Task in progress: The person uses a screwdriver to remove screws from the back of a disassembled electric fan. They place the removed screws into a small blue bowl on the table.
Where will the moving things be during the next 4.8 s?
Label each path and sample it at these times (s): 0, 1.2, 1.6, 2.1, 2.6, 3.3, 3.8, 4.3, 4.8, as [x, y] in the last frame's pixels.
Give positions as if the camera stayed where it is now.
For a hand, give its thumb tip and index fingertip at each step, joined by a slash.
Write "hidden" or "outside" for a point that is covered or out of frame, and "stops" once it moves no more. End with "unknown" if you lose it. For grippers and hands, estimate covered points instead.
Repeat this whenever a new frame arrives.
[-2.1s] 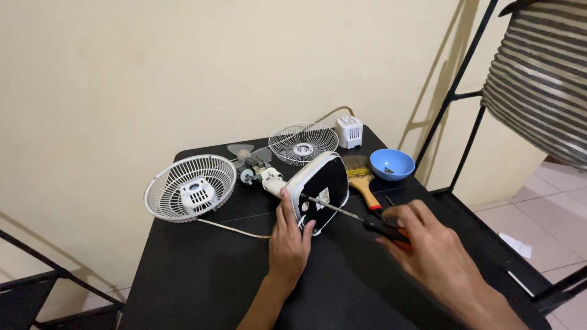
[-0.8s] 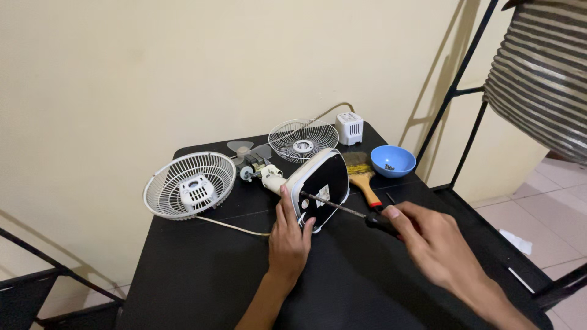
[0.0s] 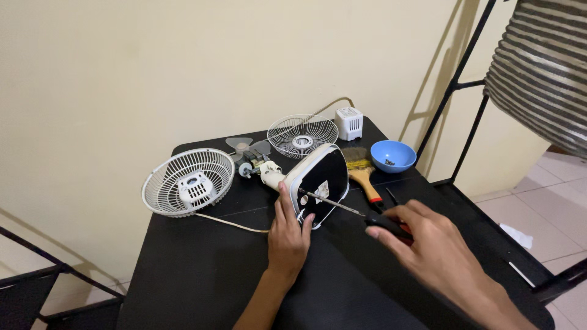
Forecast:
long screwdriver with black and red handle: [371, 220] [370, 226] [371, 225] [373, 227] [375, 225] [385, 228] [413, 239] [431, 228] [440, 202]
left hand: [314, 214]/[280, 185] [311, 218]/[276, 183] [311, 219]/[279, 181] [304, 205]/[304, 188] [303, 196]/[305, 181] [310, 191]/[313, 182] [325, 197]/[327, 189] [380, 204]/[380, 200] [373, 173]/[375, 170]
right hand: [369, 232]/[389, 217] [381, 236]/[385, 225] [373, 241]/[380, 214] [383, 242]/[387, 222] [385, 245]/[387, 218] [394, 251]/[396, 227] [421, 254]/[424, 238] [444, 235]/[434, 233] [455, 205]/[443, 215]

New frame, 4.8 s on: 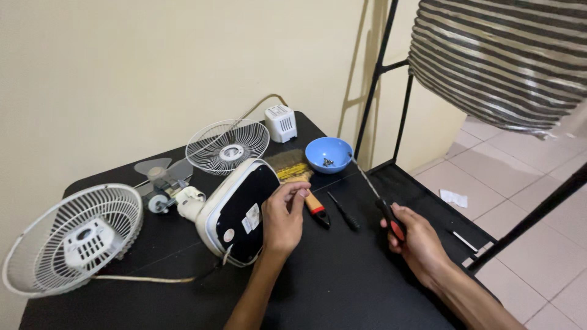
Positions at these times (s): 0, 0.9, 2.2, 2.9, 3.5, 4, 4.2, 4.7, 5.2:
long screwdriver with black and red handle: [382, 205] [380, 194] [375, 198] [351, 234] [332, 265] [331, 278] [330, 284] stops
white fan body with black base plate: [238, 211] [238, 211] [238, 211] [239, 205] [244, 214] [249, 208] stops
left hand: [305, 188]/[308, 182] [336, 161]/[336, 156] [337, 191]/[327, 169] [266, 231]/[260, 216] [229, 268]/[187, 238] [243, 276]/[197, 234] [243, 277]/[201, 236] [243, 277]/[210, 233] [241, 278]/[209, 233]
right hand: [397, 206]/[387, 219] [391, 195]/[384, 205] [388, 201]/[379, 205] [364, 232]/[356, 240] [344, 262]/[343, 267] [338, 283]/[341, 281] [337, 290]/[341, 286] [337, 288]/[340, 290] [333, 290]/[336, 291]

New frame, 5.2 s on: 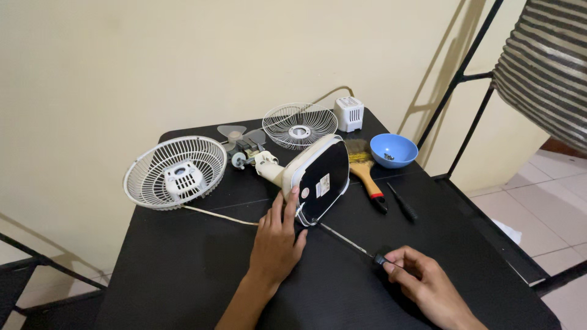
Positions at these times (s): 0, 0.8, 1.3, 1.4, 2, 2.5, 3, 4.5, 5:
right hand: [386, 263]/[387, 266] [387, 261]/[388, 267] [386, 262]/[386, 265] [386, 263]/[386, 266] [386, 264]/[387, 265] [384, 265]/[385, 266] [384, 254]/[382, 266] [379, 275]/[381, 246] [391, 240]/[389, 243]

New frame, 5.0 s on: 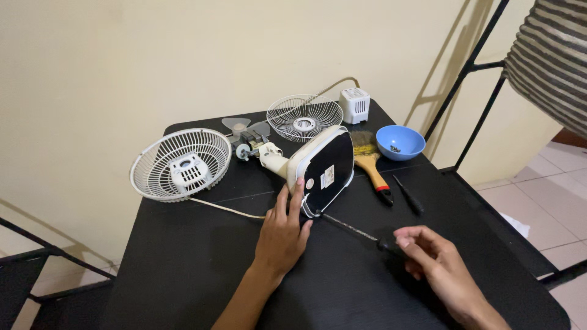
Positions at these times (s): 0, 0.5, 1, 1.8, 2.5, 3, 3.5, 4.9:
right hand: [397, 233]/[394, 236] [395, 243]/[396, 266] [386, 265]/[393, 250] [397, 238]/[402, 226] [392, 253]/[399, 265] [385, 268]/[394, 261] [385, 274]/[390, 257] [388, 257]/[397, 266]

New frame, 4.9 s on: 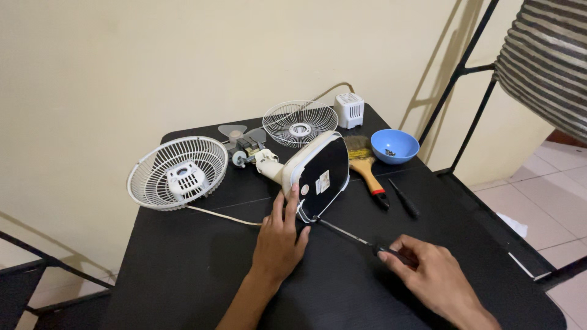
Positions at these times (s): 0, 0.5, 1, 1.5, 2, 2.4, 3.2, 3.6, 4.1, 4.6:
long screwdriver with black and red handle: [378, 249] [377, 255] [373, 260] [378, 254] [381, 251] [380, 253] [378, 258] [375, 258] stops
right hand: [385, 259]/[395, 268] [383, 272]/[392, 255] [379, 265]/[389, 266] [382, 245]/[384, 259] [396, 239]/[379, 272] [393, 246]/[384, 277] [379, 270]/[388, 264] [384, 260]/[390, 263] [376, 277]/[380, 258] [379, 278]/[386, 254]

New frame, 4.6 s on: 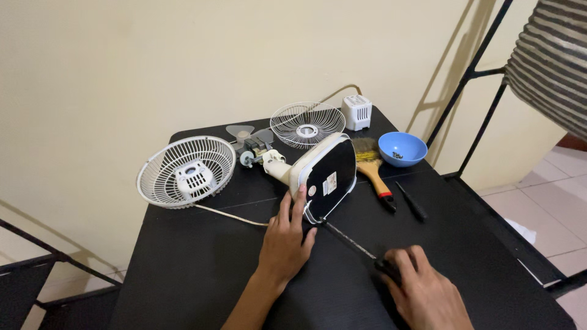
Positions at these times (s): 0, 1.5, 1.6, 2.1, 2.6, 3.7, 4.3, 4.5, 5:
left hand: [315, 231]/[300, 185] [316, 233]/[301, 187] [317, 232]/[301, 186] [316, 232]/[301, 186] [316, 232]/[301, 186] [316, 233]/[300, 186] [316, 233]/[301, 187] [316, 233]/[301, 186] [326, 232]/[328, 200]
right hand: [385, 280]/[392, 257] [390, 251]/[392, 281] [387, 255]/[396, 278] [380, 257]/[395, 272] [395, 251]/[395, 270] [384, 269]/[391, 251] [383, 279]/[398, 254] [389, 250]/[397, 240] [394, 249]/[394, 283]

